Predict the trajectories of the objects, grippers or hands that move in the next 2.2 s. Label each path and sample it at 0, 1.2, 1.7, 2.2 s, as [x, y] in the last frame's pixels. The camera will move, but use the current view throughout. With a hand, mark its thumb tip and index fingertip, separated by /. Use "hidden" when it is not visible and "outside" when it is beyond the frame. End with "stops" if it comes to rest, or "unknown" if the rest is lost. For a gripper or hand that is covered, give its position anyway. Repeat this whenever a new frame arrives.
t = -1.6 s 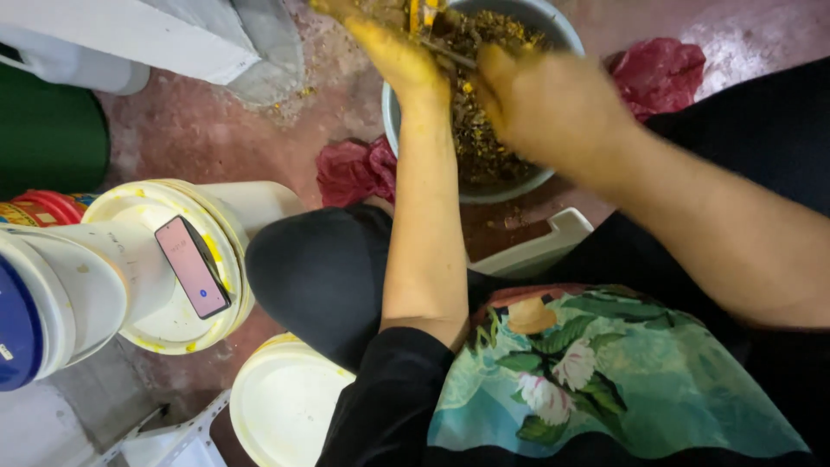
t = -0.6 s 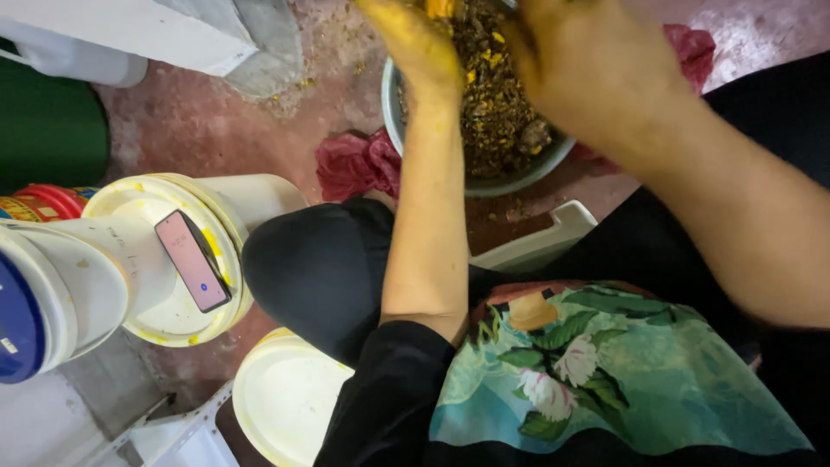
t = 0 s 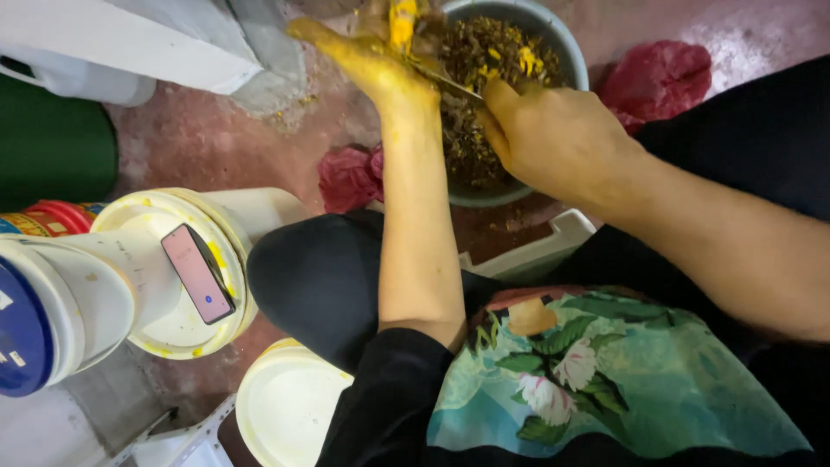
partly peeled turmeric root: [402, 23] hidden hidden [492, 21]

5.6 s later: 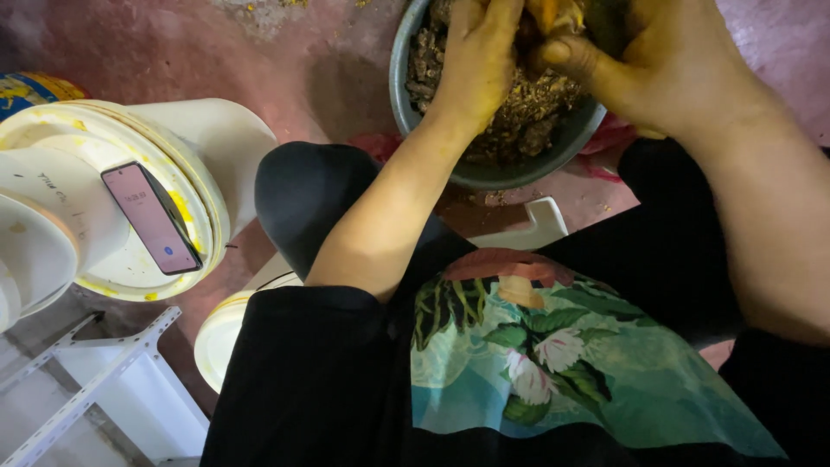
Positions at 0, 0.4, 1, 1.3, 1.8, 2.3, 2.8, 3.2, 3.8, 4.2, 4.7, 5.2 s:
small knife: [604, 23] [594, 12] [558, 12] [541, 12] [550, 9] [550, 9] [549, 10] [549, 10] [556, 6] outside outside outside
partly peeled turmeric root: [551, 16] [527, 32] [538, 41] [531, 45] [531, 39] [532, 17] [530, 13] [528, 12] [529, 8] [535, 11] outside [521, 13]
left hand: outside outside/[490, 26] outside/[527, 7] outside outside outside outside outside outside outside outside outside
right hand: [557, 42]/[568, 22] [567, 50]/[583, 3] [518, 99]/[582, 20] [515, 107]/[582, 38] [516, 91]/[579, 16] [529, 72]/outside [536, 57]/outside [539, 46]/[578, 23] [537, 47]/[567, 7] [529, 48]/outside outside [573, 42]/[573, 5]

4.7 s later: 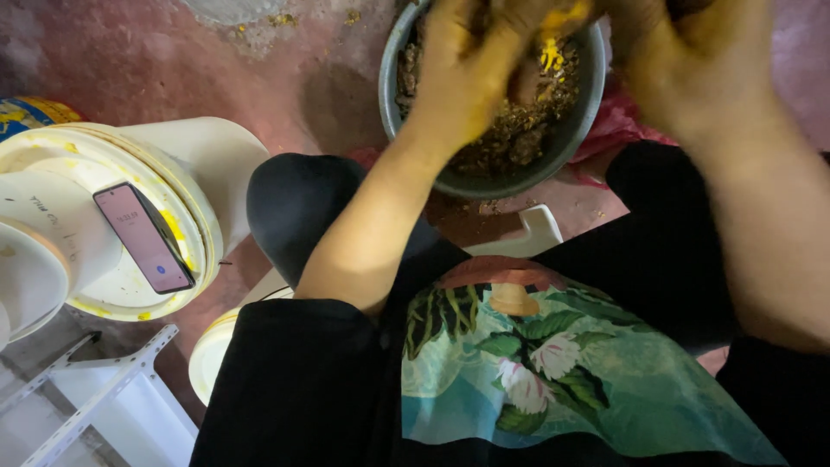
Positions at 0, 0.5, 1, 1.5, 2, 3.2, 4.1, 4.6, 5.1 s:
small knife: [553, 21] [564, 18] [485, 40] [496, 48] [503, 78] [505, 29] [497, 60] [493, 76] [496, 62]
partly peeled turmeric root: [560, 18] [502, 42] [484, 75] [489, 92] [495, 83] [498, 73] [483, 67] [477, 51] [486, 73]
left hand: outside/[536, 14] outside/[494, 10] [464, 2]/[468, 38] [457, 6]/[446, 53] [503, 12]/[513, 39] outside/[493, 20] outside/[477, 21] outside/[470, 27] outside/[481, 27]
right hand: outside/[615, 17] [552, 68]/[553, 32] [477, 125]/[521, 33] [482, 143]/[536, 55] [493, 138]/[559, 79] [489, 121]/[546, 45] [485, 112]/[545, 32] [489, 106]/[556, 76] [482, 132]/[506, 24]

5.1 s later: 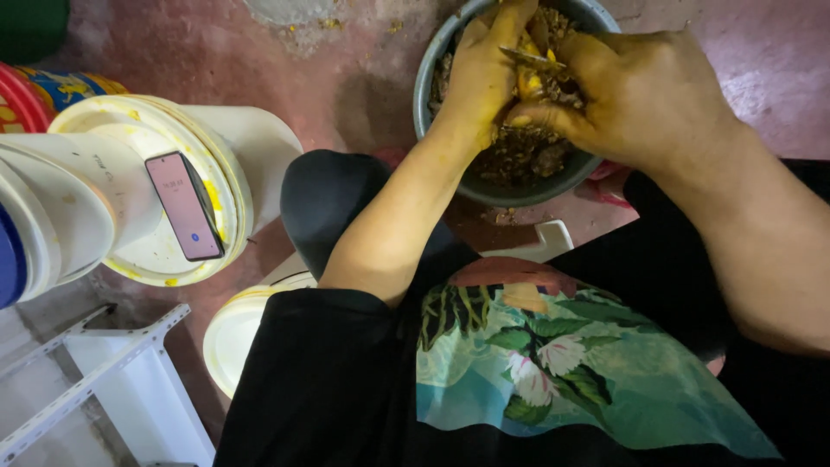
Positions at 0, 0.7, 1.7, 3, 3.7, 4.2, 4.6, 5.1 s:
small knife: [538, 61] [535, 88] [557, 45] [543, 52] [594, 5] [556, 30] [535, 79] [539, 73]
partly peeled turmeric root: [529, 70] [532, 58] [544, 65] [541, 54] [569, 33] [548, 60] [540, 49] [541, 47]
left hand: outside/[528, 27] outside/[526, 33] outside/[545, 15] outside/[556, 3] outside/[549, 21] outside/[571, 0] outside/[555, 3] outside
right hand: [519, 125]/[551, 28] [521, 112]/[584, 89] [518, 111]/[596, 53] [526, 94]/[563, 27] [561, 60]/[583, 35] [529, 109]/[596, 38] [532, 98]/[586, 81] [529, 97]/[588, 70]

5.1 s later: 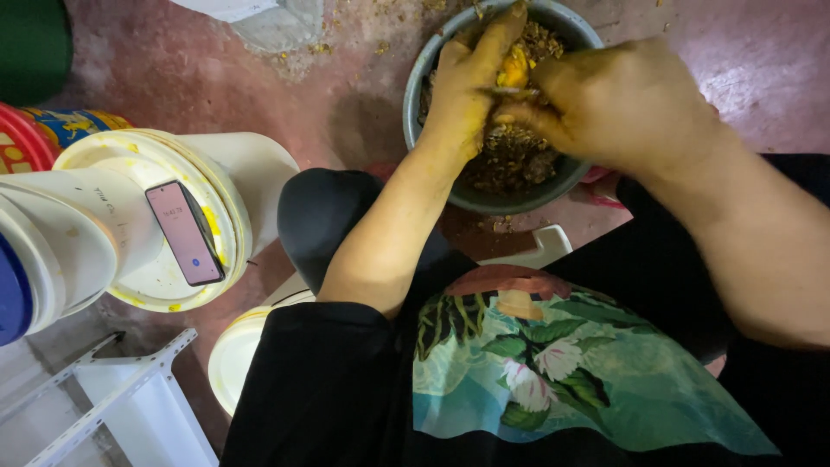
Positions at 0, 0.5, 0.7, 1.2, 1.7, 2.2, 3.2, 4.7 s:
small knife: [516, 92] [512, 99] [523, 82] [527, 82] [518, 81] [541, 69] [532, 58] [560, 27]
partly peeled turmeric root: [515, 69] [516, 72] [517, 74] [520, 61] [515, 61] [520, 63] [502, 71] [506, 26]
left hand: [520, 13]/[527, 23] [519, 12]/[517, 36] [523, 12]/[518, 44] [522, 8]/[528, 32] [516, 15]/[508, 53] [516, 11]/[532, 21] outside/[520, 8] [504, 39]/outside
right hand: [508, 115]/[563, 87] [502, 113]/[538, 85] [504, 115]/[549, 71] [512, 108]/[560, 78] [514, 95]/[548, 62] [516, 109]/[575, 66] [521, 109]/[561, 51] [541, 81]/[591, 49]

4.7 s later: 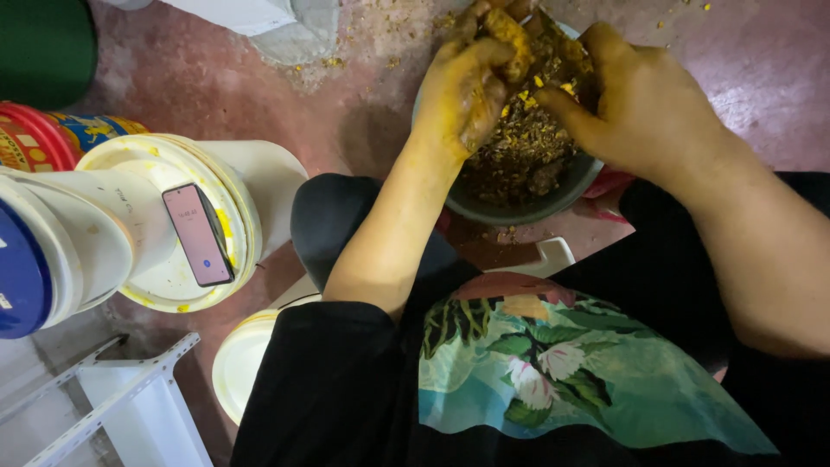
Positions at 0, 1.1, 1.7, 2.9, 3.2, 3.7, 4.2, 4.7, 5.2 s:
small knife: [560, 45] hidden hidden [714, 152] [695, 143] [686, 110] [677, 76] [668, 41] [666, 34]
partly peeled turmeric root: [510, 44] [501, 65] [442, 6] hidden hidden hidden hidden hidden hidden
left hand: [508, 57]/[501, 14] [422, 15]/[515, 15] [464, 19]/outside [453, 133]/[400, 133] [436, 158]/[385, 173] [417, 159]/[389, 145] [480, 107]/[470, 80] [482, 110]/[489, 90] [482, 127]/[480, 132]
right hand: [543, 96]/[590, 67] [512, 99]/[550, 57] [544, 144]/[572, 131] [555, 142]/[575, 118] [543, 141]/[563, 112] [546, 148]/[584, 131] [648, 71]/[688, 42] [636, 94]/[684, 57] [639, 85]/[665, 52]

